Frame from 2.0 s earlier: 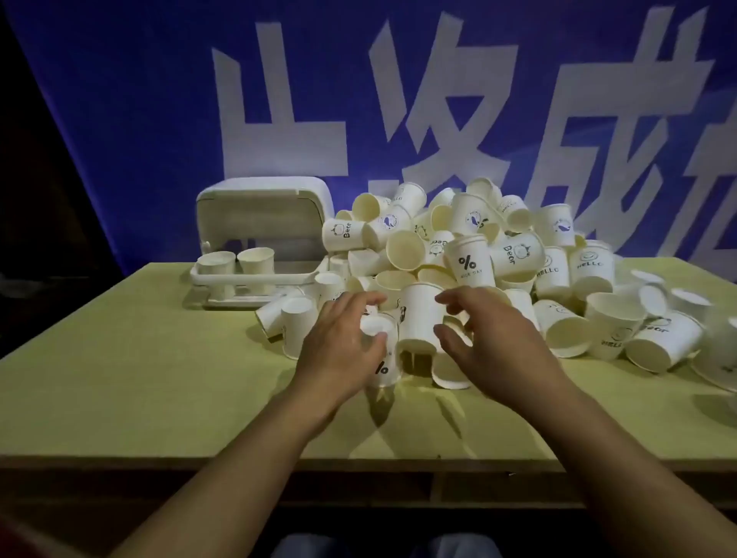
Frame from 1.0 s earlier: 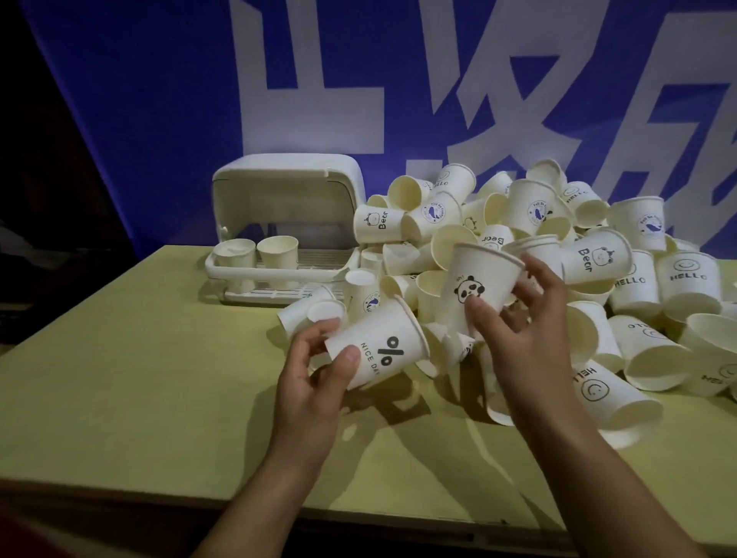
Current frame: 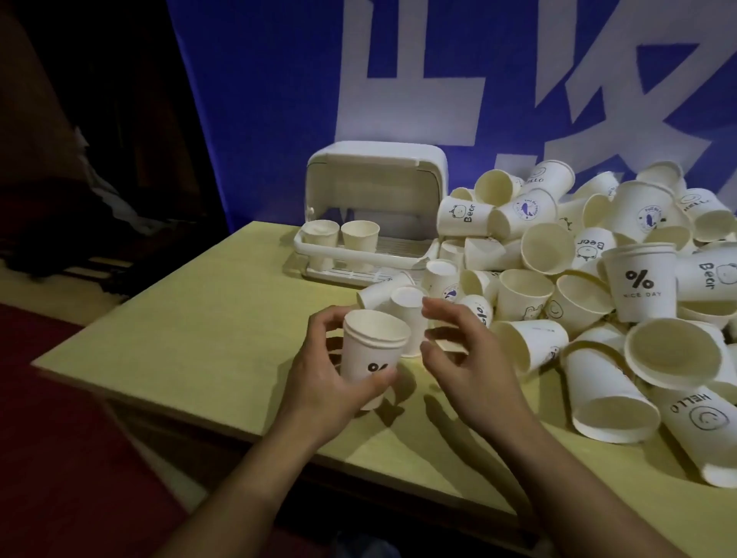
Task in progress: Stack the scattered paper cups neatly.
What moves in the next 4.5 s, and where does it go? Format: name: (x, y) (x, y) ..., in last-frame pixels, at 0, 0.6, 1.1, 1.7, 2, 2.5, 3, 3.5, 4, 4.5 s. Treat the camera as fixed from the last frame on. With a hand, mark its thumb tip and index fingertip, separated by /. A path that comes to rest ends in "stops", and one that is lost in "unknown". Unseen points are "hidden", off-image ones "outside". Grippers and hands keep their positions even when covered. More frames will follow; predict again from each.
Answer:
paper cup with % NICE DAY print: (371, 366) (376, 386) (368, 380) (329, 356) (328, 354) (392, 370) (430, 393) (400, 369) (399, 371) (414, 376)
paper cup with Hi cartoon print: (408, 316) (413, 261) (354, 304) (331, 313) (330, 309) hidden hidden hidden hidden hidden
paper cup with Hi bear print: (381, 292) (381, 292) (381, 292) (369, 302) (366, 292) (409, 285) (429, 311) (405, 320) (404, 321) hidden
white printed paper cup: (530, 344) (530, 344) (530, 344) (530, 344) (530, 344) (530, 344) (530, 344) (530, 344) (462, 329) (487, 275)
left hand: (397, 371)/(355, 309) (392, 389)/(374, 313) (392, 376)/(338, 296) (349, 353)/(312, 292) (347, 351)/(306, 286) (415, 371)/(368, 279) (454, 394)/(378, 283) (423, 372)/(392, 301) (421, 371)/(390, 296) (440, 385)/(397, 283)
right hand: (422, 342)/(423, 299) (423, 278)/(444, 218) (379, 304)/(392, 256) (376, 310)/(362, 283) (365, 308)/(361, 267) (423, 299)/(435, 270) (446, 311)/(454, 252) (454, 314)/(436, 292) (465, 351)/(436, 291) (469, 290)/(491, 239)

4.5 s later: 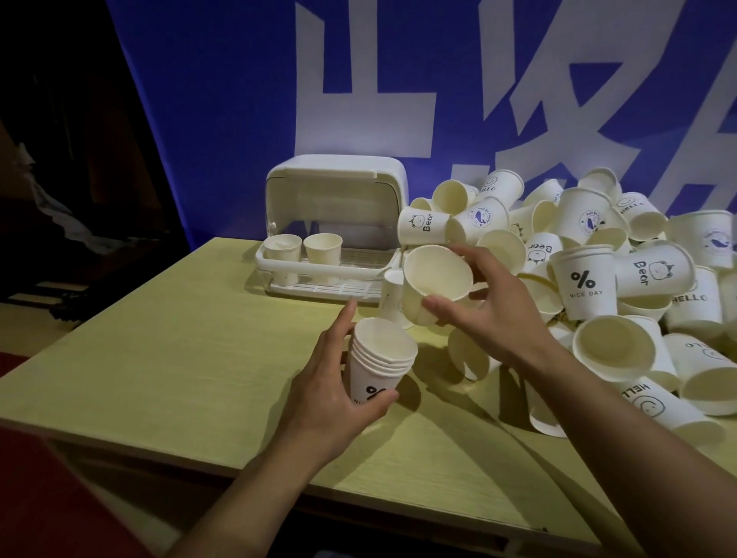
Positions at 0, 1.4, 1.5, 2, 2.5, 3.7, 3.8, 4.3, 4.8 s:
paper cup with % NICE DAY print: (373, 389) (511, 413) (511, 412) (514, 411) (501, 415) (476, 410) (481, 411) (519, 435) (478, 418)
white paper cup: (613, 349) (597, 348) (598, 349) (620, 302) (522, 362) hidden hidden hidden hidden
paper cup with blue round logo: (560, 394) (560, 394) (560, 394) (560, 394) (560, 394) (558, 371) (566, 369) (504, 323) (471, 313)
left hand: (400, 396)/(350, 298) (536, 425)/(525, 327) (535, 424)/(524, 327) (540, 429)/(524, 314) (521, 429)/(524, 339) (501, 427)/(496, 331) (506, 429)/(501, 333) (555, 452)/(531, 326) (507, 427)/(480, 319)
right hand: (421, 300)/(441, 249) (601, 377)/(590, 308) (611, 392)/(588, 307) (606, 333)/(652, 252) (528, 378)/(522, 329) (570, 389)/(588, 315) (571, 394)/(584, 311) (565, 348)/(567, 296) (466, 323)/(465, 287)

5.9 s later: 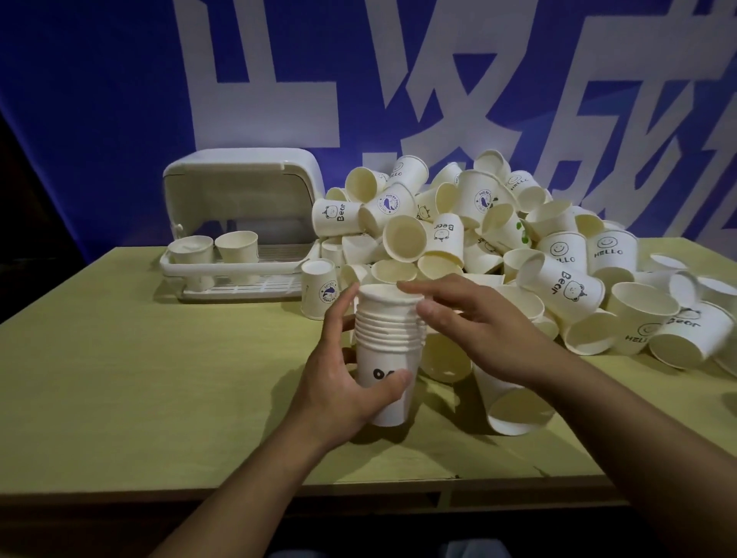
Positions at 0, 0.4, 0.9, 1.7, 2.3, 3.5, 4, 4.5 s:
paper cup with % NICE DAY print: (387, 384) (434, 388) (450, 393) (407, 398) (444, 423) (427, 404) (432, 406) (433, 412)
double-rimmed paper cup with % print: (518, 304) (514, 317) (513, 279) (427, 319) hidden hidden hidden hidden
paper cup with HELLO smiley: (510, 399) (510, 399) (510, 399) (470, 403) (501, 283) (442, 316) hidden hidden
paper cup with Hi cartoon print: hidden hidden hidden (525, 345) (525, 345) (505, 340) (511, 299) (462, 276)
left hand: (414, 381)/(357, 281) (461, 389)/(429, 298) (480, 396)/(452, 295) (438, 398)/(396, 301) (479, 430)/(448, 302) (456, 405)/(420, 294) (461, 409)/(433, 292) (464, 403)/(422, 286)
right hand: (414, 304)/(397, 284) (496, 328)/(529, 278) (512, 276)/(551, 218) (452, 370)/(464, 337) (494, 292)/(543, 238) (490, 310)/(493, 291) (492, 312)/(517, 234) (477, 281)/(486, 277)

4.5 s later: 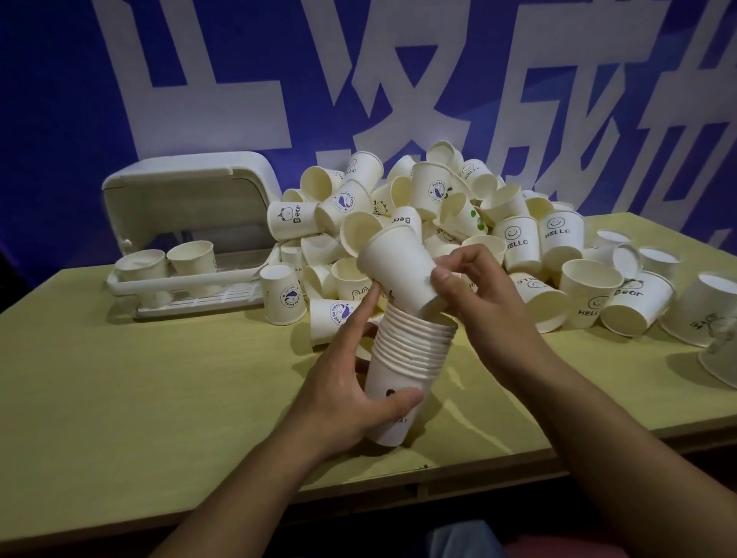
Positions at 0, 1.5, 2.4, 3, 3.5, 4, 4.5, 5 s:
paper cup with % NICE DAY print: (394, 406) (310, 395) (241, 389) (239, 378) (211, 356) (229, 376) (223, 384) (212, 371)
paper cup with Beer cartoon print: hidden (362, 248) (233, 291) hidden hidden hidden hidden hidden
paper cup with blue whale logo: (334, 319) hidden (302, 310) (196, 273) hidden hidden hidden hidden
paper cup with blue whale logo: (282, 293) (282, 293) (282, 293) (278, 292) (274, 291) (224, 232) (184, 252) (179, 277)
left hand: (424, 394)/(374, 282) (342, 381)/(274, 280) (265, 371)/(194, 287) (262, 353)/(171, 266) (229, 328)/(160, 264) (233, 336)/(188, 276) (228, 339)/(166, 276) (218, 335)/(146, 275)
right hand: (426, 272)/(435, 267) (363, 253)/(394, 180) (325, 327)/(310, 268) (248, 279)/(238, 241) (257, 288)/(277, 249) (231, 229)/(231, 188) (207, 265)/(199, 221) (207, 264)/(199, 264)

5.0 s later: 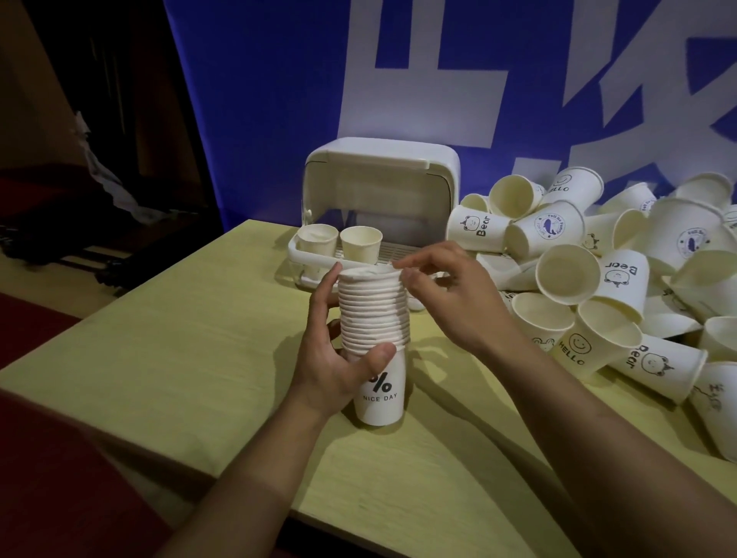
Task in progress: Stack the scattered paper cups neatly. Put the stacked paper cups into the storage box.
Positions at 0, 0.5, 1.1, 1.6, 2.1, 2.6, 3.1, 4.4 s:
paper cup with % NICE DAY print: (379, 388) (459, 345) (441, 369) (435, 369) (407, 324) (331, 258) (318, 215) (319, 249)
white paper cup: (568, 274) (559, 265) (587, 232) (470, 261) hidden hidden hidden hidden
left hand: (393, 350)/(344, 264) (497, 312)/(457, 211) (487, 359)/(459, 255) (478, 356)/(451, 247) (429, 288)/(369, 212) (340, 226)/(282, 156) (326, 200)/(273, 144) (332, 240)/(295, 182)
right hand: (401, 269)/(392, 265) (527, 268)/(566, 229) (577, 215)/(626, 168) (461, 255)/(466, 237) (470, 243)/(447, 246) (379, 280)/(368, 276) (377, 292)/(370, 287) (374, 298)/(364, 297)

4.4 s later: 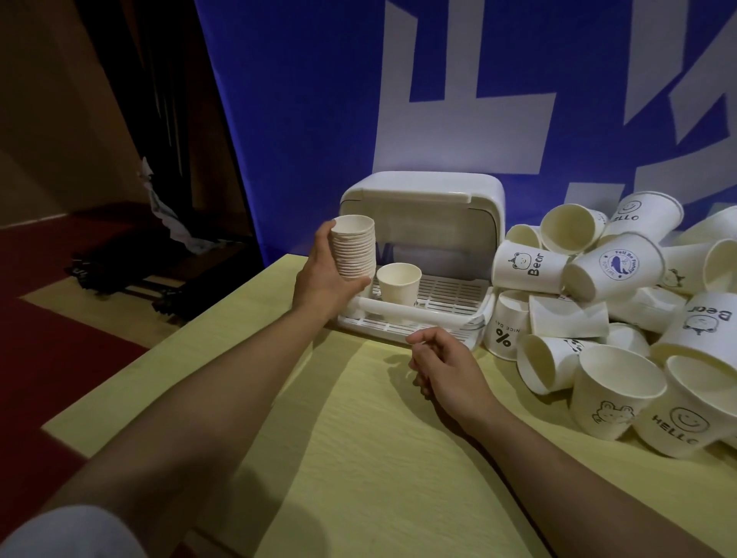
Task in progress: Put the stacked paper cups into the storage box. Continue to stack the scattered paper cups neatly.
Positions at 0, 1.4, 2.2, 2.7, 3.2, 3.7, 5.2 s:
paper cup with % NICE DAY print: (356, 290) (379, 276) stops
paper cup with HELLO smiley: (689, 407) (689, 407) (689, 407) (689, 407) (652, 404) outside outside
paper cup with Hi bear print: (614, 392) (614, 392) (614, 392) (614, 392) (614, 392) hidden outside
left hand: (369, 280)/(330, 222) (388, 259)/(354, 210) (388, 255)/(366, 238) (608, 518)/(621, 488) (585, 496)/(589, 458) outside outside
right hand: (416, 344)/(404, 344) (411, 350)/(401, 352) (483, 371)/(466, 360) (672, 442)/(690, 422) (584, 401)/(667, 357) outside outside

